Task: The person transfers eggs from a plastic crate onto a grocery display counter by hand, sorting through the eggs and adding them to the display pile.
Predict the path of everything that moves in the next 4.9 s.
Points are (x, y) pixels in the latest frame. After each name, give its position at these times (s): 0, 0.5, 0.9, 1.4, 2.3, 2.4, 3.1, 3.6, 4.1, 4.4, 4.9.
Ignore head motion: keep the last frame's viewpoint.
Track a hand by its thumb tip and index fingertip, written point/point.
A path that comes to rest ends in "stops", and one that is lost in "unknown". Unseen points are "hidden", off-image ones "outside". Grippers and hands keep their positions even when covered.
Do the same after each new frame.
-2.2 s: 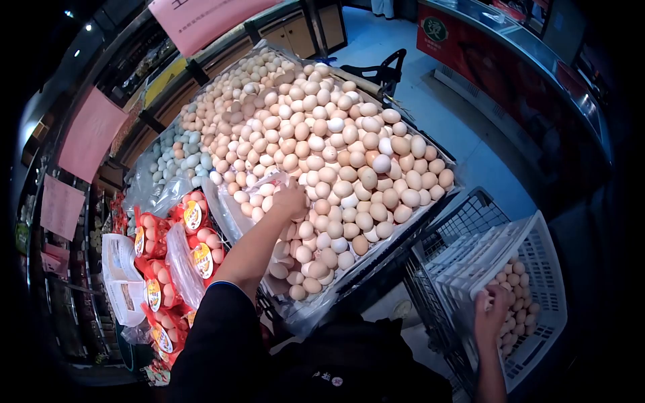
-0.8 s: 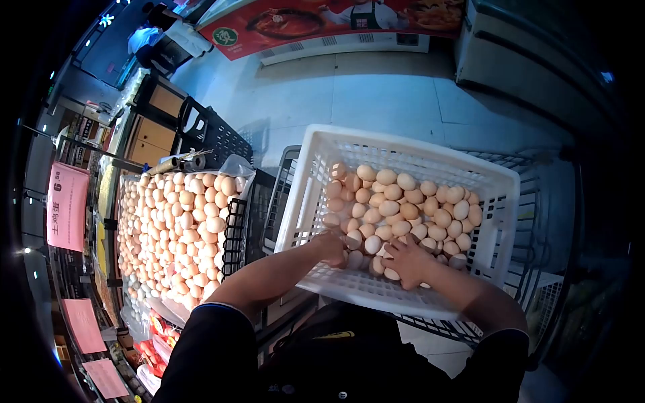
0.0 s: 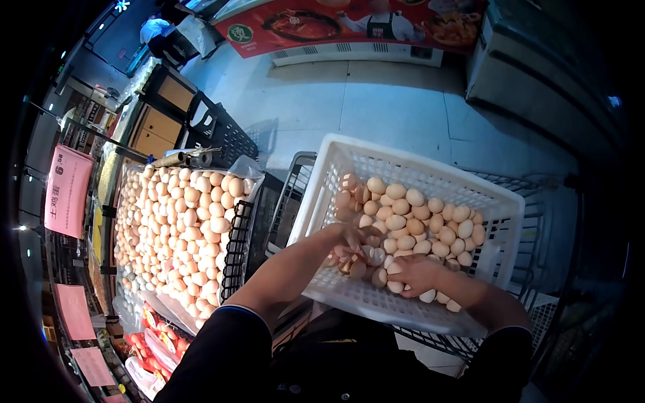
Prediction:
handful of four pale eggs: (359, 252) (361, 251) (371, 250) (281, 246) (172, 310) (179, 309) (185, 303) (191, 302) hidden hidden hidden
handful of three beige eggs: (403, 275) (405, 275) (402, 274) (388, 264) (189, 295) (190, 296) (190, 283) (196, 282) hidden hidden hidden
left hand: (366, 262)/(366, 253) (367, 269)/(365, 258) (387, 255)/(393, 245) (238, 246)/(282, 218) (171, 314)/(170, 303) (180, 315)/(176, 302) (200, 320)/(196, 315) (203, 322)/(197, 312) (182, 313)/(179, 309) (177, 292)/(176, 291) (163, 266)/(156, 260)
right hand: (404, 293)/(395, 281) (403, 294)/(395, 279) (402, 293)/(393, 279) (407, 235)/(367, 247) (187, 306)/(190, 290) (192, 307)/(190, 292) (172, 261)/(179, 275) (182, 275)/(187, 270) (192, 284)/(190, 278) (203, 260)/(204, 254) (402, 294)/(415, 302)

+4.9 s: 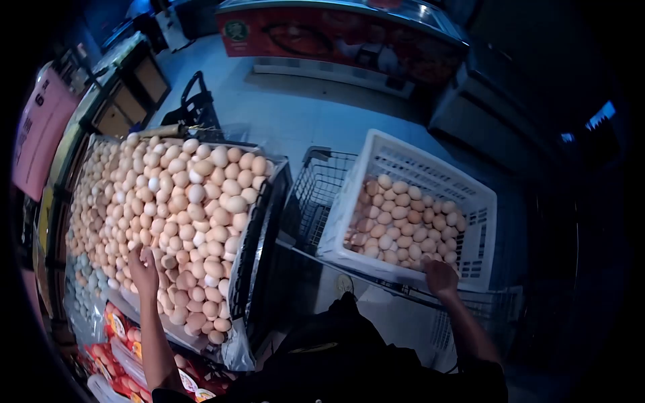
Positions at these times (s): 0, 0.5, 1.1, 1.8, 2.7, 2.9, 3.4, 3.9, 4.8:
handful of four tan eggs: hidden hidden (444, 232) (442, 234) (429, 197) (368, 210) (141, 300) (143, 288) (120, 299)
pair of cream eggs: hidden hidden hidden (444, 216) (475, 206) (437, 193) (192, 247) (148, 278) (154, 282)
white egg: hidden hidden hidden hidden (460, 204) (417, 198) (184, 264) (147, 294) (151, 295)
left hand: (148, 252)/(139, 244) (438, 253)/(456, 224) (447, 242)/(451, 228) (450, 241)/(448, 232) (406, 171)/(432, 181) (328, 187)/(370, 176) (121, 290)/(134, 270) (154, 286)/(141, 276) (154, 306)/(144, 275)
right hand: (423, 262)/(429, 272) (442, 268)/(444, 267) (442, 262)/(441, 256) (440, 201)/(447, 211) (482, 188)/(460, 191) (441, 164)/(414, 179) (179, 218)/(170, 254) (134, 256)/(141, 286) (139, 262)/(147, 291)

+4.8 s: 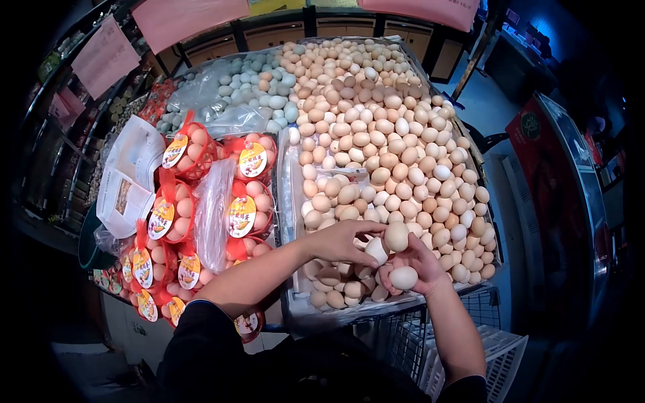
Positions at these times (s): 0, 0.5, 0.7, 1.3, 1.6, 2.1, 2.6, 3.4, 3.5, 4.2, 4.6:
pair of cream eggs: (400, 257) (393, 244) (395, 239) (382, 243) (387, 250) hidden hidden hidden hidden hidden hidden
white egg: (376, 252) (252, 264) (100, 246) (103, 231) hidden hidden hidden hidden hidden hidden hidden
left hand: (374, 268)/(389, 230) (269, 279)/(246, 236) (108, 248)/(89, 234) (111, 236)/(112, 232) (111, 237)/(114, 233) (78, 161)/(82, 150) (461, 399)/(487, 389) (445, 393)/(455, 394) (446, 393)/(458, 393) (445, 391)/(451, 387) (444, 388)/(447, 385)
right hand: (412, 229)/(376, 244) (381, 247)/(398, 240) (382, 238)/(397, 230) (374, 238)/(391, 224) (386, 242)/(398, 227) (470, 325)/(481, 323) outside outside outside outside outside

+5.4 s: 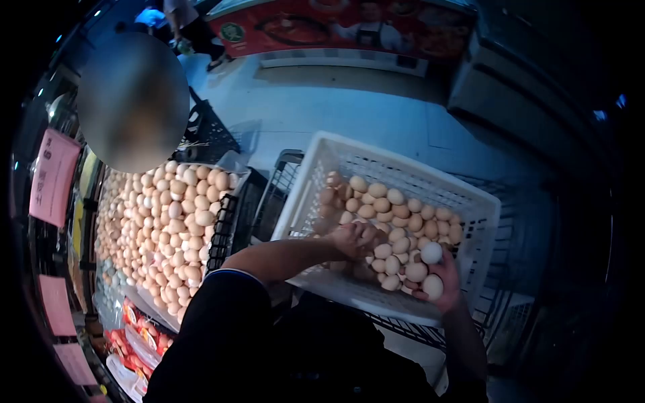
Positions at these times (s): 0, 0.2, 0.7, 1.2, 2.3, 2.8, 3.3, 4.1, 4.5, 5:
handful of brown eggs: (364, 237) (364, 238) (349, 225) (163, 258) (158, 258) hidden hidden hidden hidden hidden
handful of white and beige eggs: (427, 270) (431, 268) (435, 263) (264, 228) (169, 248) hidden hidden hidden hidden hidden
handful of four beige eggs: hidden hidden hidden hidden hidden hidden hidden (388, 207) (383, 207) (356, 203)
left hand: (367, 249)/(374, 236) (365, 251)/(371, 238) (351, 203)/(365, 214) (148, 252)/(165, 239) (168, 260)/(158, 250) (168, 225)/(154, 194) (394, 212)/(398, 187) (402, 221)/(408, 201) (401, 221)/(401, 198) (322, 170)/(369, 172)
right hand: (443, 246)/(418, 257) (449, 241)/(422, 255) (449, 241)/(427, 250) (245, 215)/(251, 217) (166, 256)/(169, 239) (309, 265)/(316, 259) (424, 242)/(437, 222) (410, 230)/(416, 206) (415, 237)/(409, 213) (411, 239)/(412, 215)

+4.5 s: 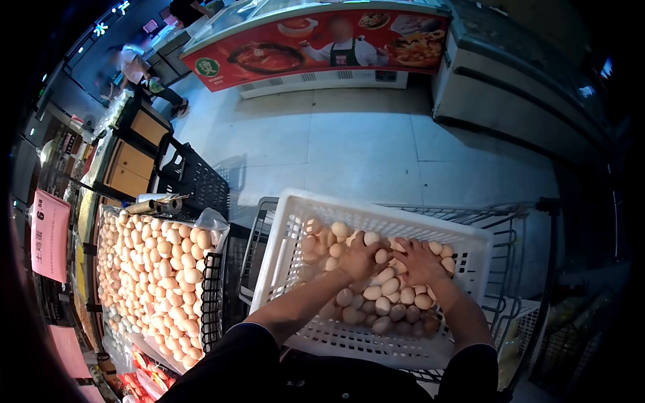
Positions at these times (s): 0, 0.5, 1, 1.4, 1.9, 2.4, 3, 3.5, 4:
handful of four beige eggs: (365, 253) (321, 277) (255, 304) (193, 329) (162, 346) (154, 341) (156, 339) (158, 339) hidden
handful of tan and white eggs: hidden (410, 264) (412, 260) (409, 254) (414, 263) (178, 283) (159, 293) hidden hidden
left hand: (385, 266)/(383, 241) (283, 245)/(331, 244) (221, 280)/(255, 273) (168, 314)/(186, 303) (161, 340)/(155, 342) (160, 339)/(151, 334) (163, 340)/(154, 334) (168, 344)/(159, 328) (192, 302)/(176, 260)
right hand: (403, 277)/(394, 253) (400, 278)/(399, 254) (401, 275)/(399, 256) (391, 252)/(400, 242) (396, 240)/(413, 237) (183, 295)/(174, 280) (159, 304)/(156, 288) (163, 317)/(155, 304) (407, 329)/(424, 307)

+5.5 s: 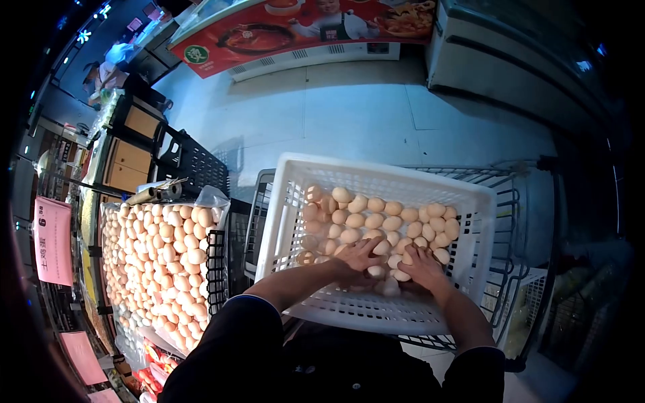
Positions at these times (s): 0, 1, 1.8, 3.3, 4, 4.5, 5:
handful of pale eggs: (371, 255) (379, 245) (150, 312) hidden hidden hidden hidden
handful of three tan eggs: (414, 262) (429, 257) (163, 300) hidden hidden hidden hidden
left hand: (372, 282)/(386, 260) (389, 254)/(387, 246) (143, 306)/(151, 300) (321, 284)/(319, 241) (356, 255)/(351, 227) (348, 258)/(348, 236) (346, 262)/(346, 241)
right hand: (406, 280)/(403, 267) (459, 222)/(426, 236) (165, 316)/(162, 297) (399, 286)/(408, 275) (376, 284)/(376, 259) (376, 271)/(368, 264) (375, 273)/(372, 266)

